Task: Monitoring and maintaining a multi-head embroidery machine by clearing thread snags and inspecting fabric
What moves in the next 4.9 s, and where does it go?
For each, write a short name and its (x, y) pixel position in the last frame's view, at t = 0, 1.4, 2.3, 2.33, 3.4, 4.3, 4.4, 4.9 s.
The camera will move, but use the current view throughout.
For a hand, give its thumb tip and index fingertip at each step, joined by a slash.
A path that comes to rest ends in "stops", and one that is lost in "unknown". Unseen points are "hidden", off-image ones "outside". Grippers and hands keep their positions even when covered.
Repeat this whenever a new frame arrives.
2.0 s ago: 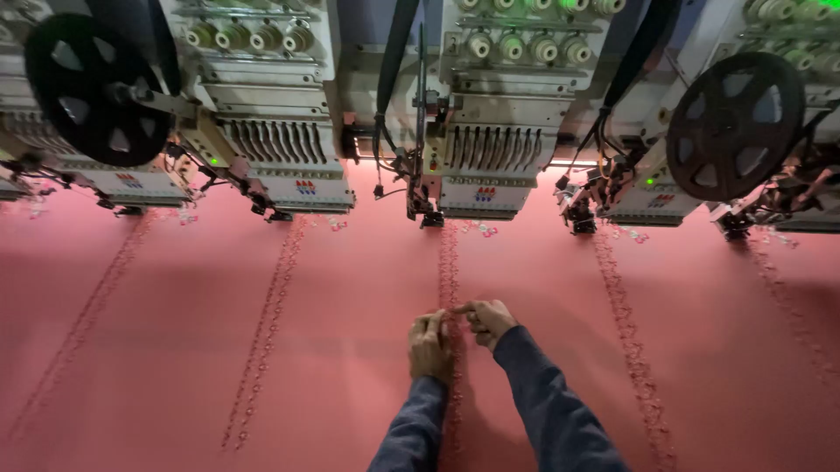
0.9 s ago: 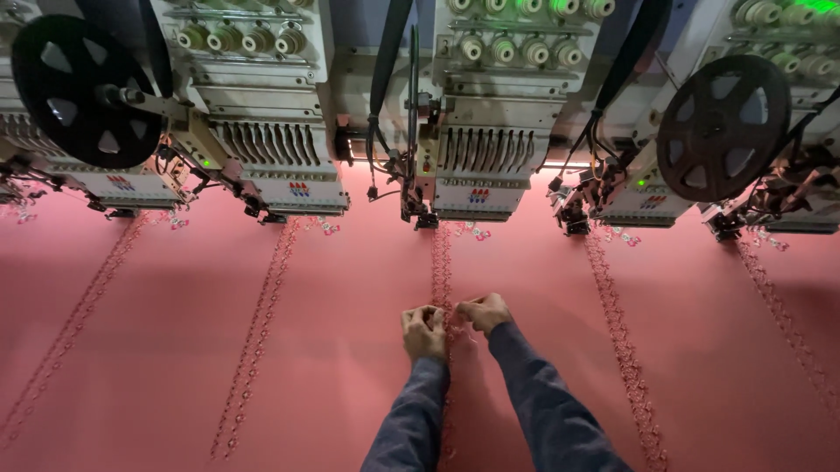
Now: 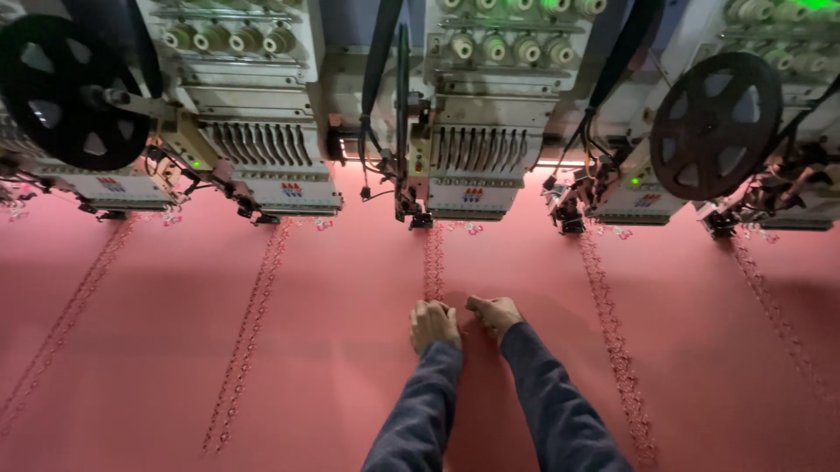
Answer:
left hand: (456, 308)/(439, 312) (437, 302)/(433, 301) (430, 308)/(437, 302) (430, 309)/(438, 302) (439, 345)/(448, 320) (407, 354)/(420, 324) (413, 355)/(423, 328) (437, 363)/(444, 332)
right hand: (471, 298)/(471, 308) (433, 290)/(441, 300) (429, 290)/(439, 288) (431, 290)/(440, 288) (453, 344)/(452, 312) (441, 359)/(454, 321) (455, 338)/(475, 304) (476, 374)/(464, 355)

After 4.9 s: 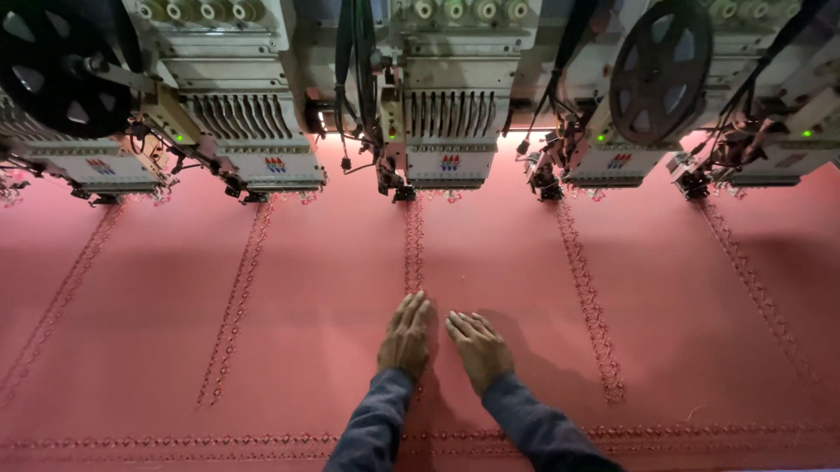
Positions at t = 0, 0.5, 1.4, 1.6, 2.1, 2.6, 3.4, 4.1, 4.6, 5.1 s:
thin loose thread scraps: hidden (486, 314) (452, 386) (447, 463) outside outside outside hidden hidden hidden
left hand: (422, 331)/(428, 302) (445, 329)/(442, 304) (442, 388)/(450, 382) (434, 458)/(447, 453) outside outside outside outside outside outside
right hand: (459, 339)/(448, 322) (473, 319)/(483, 310) (447, 391)/(461, 378) (444, 466)/(457, 453) outside outside outside outside outside outside

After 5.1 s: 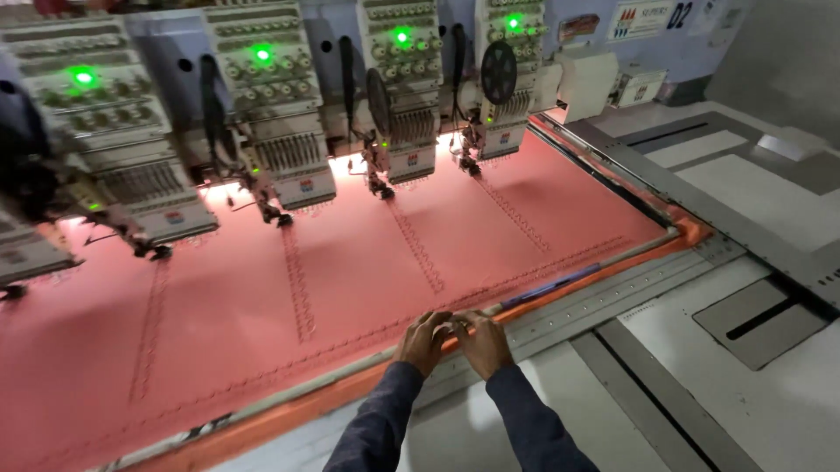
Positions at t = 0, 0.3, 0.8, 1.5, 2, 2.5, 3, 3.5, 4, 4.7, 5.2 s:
left hand: (449, 326)/(453, 313) (451, 277)/(456, 268) (428, 259)/(437, 239) (423, 235)/(426, 216) (427, 222)/(427, 206) (427, 223)/(428, 210) (426, 231)/(427, 212) (432, 244)/(429, 216) (329, 209)/(328, 210) (322, 212)/(323, 207) (321, 211)/(322, 207)
right hand: (453, 322)/(449, 320) (457, 274)/(455, 273) (440, 248)/(438, 238) (430, 211)/(433, 211) (437, 193)/(444, 196) (427, 181)/(435, 186) (441, 183)/(457, 188) (436, 165)/(445, 170) (374, 207)/(377, 211) (360, 218)/(363, 220) (355, 220)/(358, 222)

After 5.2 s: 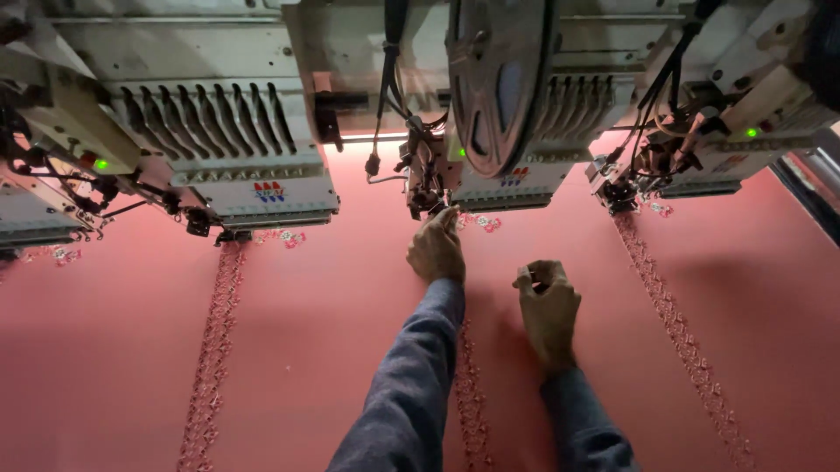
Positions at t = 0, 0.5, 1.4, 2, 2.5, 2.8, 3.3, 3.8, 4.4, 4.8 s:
left hand: (453, 220)/(456, 211) (459, 212)/(449, 213) (444, 227)/(447, 221) (457, 215)/(450, 203) (460, 217)/(454, 212) (461, 229)/(453, 216) (470, 258)/(476, 252) (509, 293)/(510, 288) (494, 263)/(499, 260) (446, 266)/(452, 252)
right hand: (523, 270)/(526, 272) (517, 276)/(523, 275) (519, 279)/(523, 279) (511, 276)/(516, 276) (505, 284)/(513, 281) (501, 275)/(509, 277) (467, 229)/(464, 232) (491, 232)/(485, 232) (483, 209)/(489, 224) (494, 226)/(490, 219)

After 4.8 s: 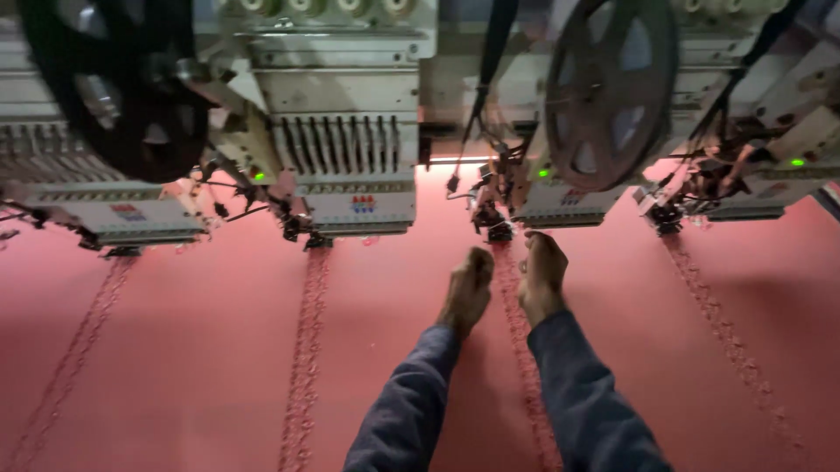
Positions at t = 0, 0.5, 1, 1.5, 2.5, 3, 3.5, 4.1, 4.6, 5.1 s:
left hand: (483, 276)/(489, 264) (438, 243)/(430, 243) (444, 251)/(442, 248) (337, 261)/(343, 262) (400, 222)/(402, 215) (405, 226)/(407, 221) (401, 238)/(405, 234) (400, 227)/(403, 221) (349, 247)/(352, 243) (340, 232)/(340, 228)
right hand: (529, 241)/(524, 235) (511, 272)/(504, 270) (492, 268)/(491, 271) (461, 275)/(457, 271) (421, 260)/(422, 258) (415, 256)/(415, 253) (413, 245)/(411, 245) (404, 217)/(405, 216) (402, 246)/(403, 238) (368, 250)/(370, 247)

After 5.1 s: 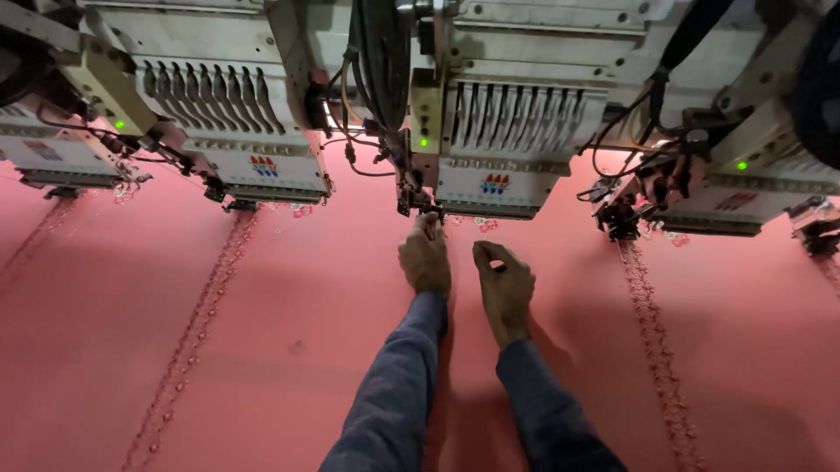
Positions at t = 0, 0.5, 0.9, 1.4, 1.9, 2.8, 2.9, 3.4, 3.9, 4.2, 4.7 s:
left hand: (437, 223)/(437, 218) (431, 222)/(432, 217) (427, 221)/(429, 219) (457, 227)/(436, 227) (447, 238)/(444, 238) (437, 234)/(437, 237) (433, 230)/(432, 233) (333, 236)/(334, 237) (244, 233)/(250, 233) (250, 238)/(256, 240) (288, 256)/(305, 263)
right hand: (476, 248)/(477, 244) (443, 227)/(449, 229) (456, 238)/(456, 234) (467, 242)/(468, 241) (460, 234)/(461, 235) (469, 211)/(463, 208) (455, 224)/(448, 220) (358, 239)/(361, 236) (259, 240)/(258, 239) (266, 241)/(266, 243) (284, 272)/(288, 243)

